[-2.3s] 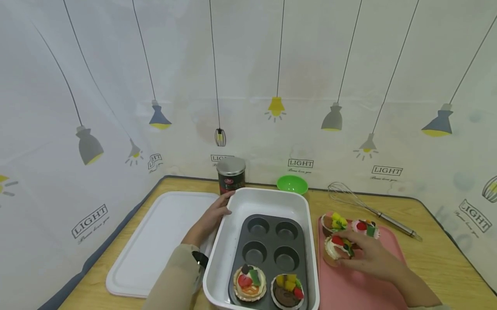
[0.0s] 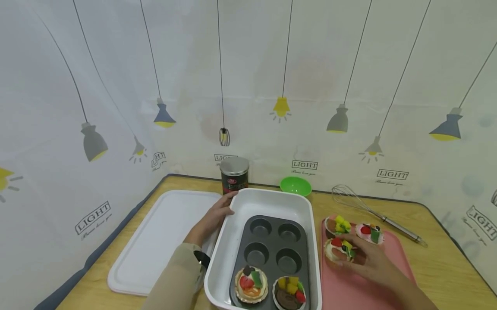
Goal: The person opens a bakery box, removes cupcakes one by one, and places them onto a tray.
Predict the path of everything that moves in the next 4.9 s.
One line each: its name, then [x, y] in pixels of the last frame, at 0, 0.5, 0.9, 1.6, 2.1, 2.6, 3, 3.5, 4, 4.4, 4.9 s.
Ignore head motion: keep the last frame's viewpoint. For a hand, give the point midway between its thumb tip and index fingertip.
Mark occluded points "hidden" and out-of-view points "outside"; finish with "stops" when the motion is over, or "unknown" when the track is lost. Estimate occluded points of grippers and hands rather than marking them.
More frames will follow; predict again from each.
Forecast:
right hand: [333, 245] [333, 242] [313, 241] [246, 278] [247, 279] [246, 281] [247, 280] [246, 281] [247, 281] [246, 282] [247, 277]

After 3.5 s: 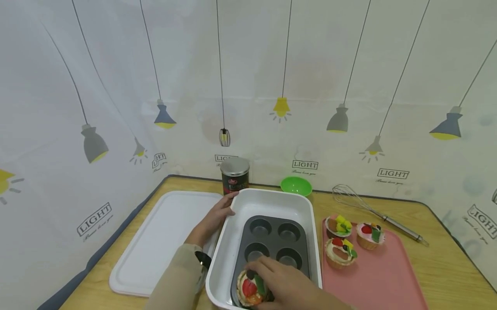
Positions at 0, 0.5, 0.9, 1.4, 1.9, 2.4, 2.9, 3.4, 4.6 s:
cream cupcake with strawberry, leaf and orange swirl: [252, 288] [252, 287] [252, 288] [251, 283] [253, 283] [253, 281] [270, 267] [312, 255] [373, 242]
right hand: [248, 281] [248, 281] [248, 282] [249, 277] [249, 277] [249, 275] [267, 261] [307, 248] [363, 235]

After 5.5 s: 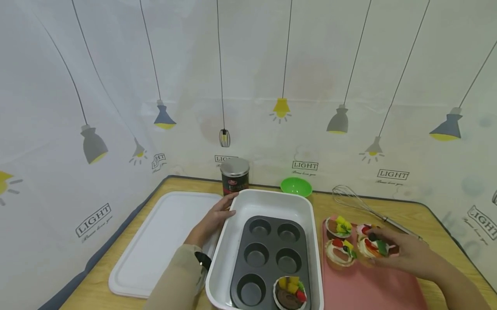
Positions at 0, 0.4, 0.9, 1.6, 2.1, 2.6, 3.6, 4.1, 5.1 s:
cream cupcake with strawberry, leaf and orange swirl: [373, 248] [371, 254] [369, 257] [369, 260] stops
right hand: [361, 240] [361, 245] [360, 248] [361, 248] [362, 246] [345, 235] [283, 284] stops

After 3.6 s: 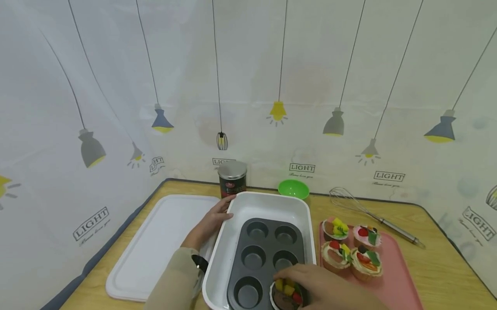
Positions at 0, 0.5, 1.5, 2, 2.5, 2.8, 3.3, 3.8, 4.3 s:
chocolate cupcake with yellow fruit and strawberry: [287, 295] [286, 295] [287, 296] [287, 295] [286, 295] [285, 293] [293, 283] [326, 273] [344, 286]
right hand: [280, 287] [279, 287] [279, 289] [279, 289] [279, 288] [278, 289] [286, 276] [318, 265] [333, 276]

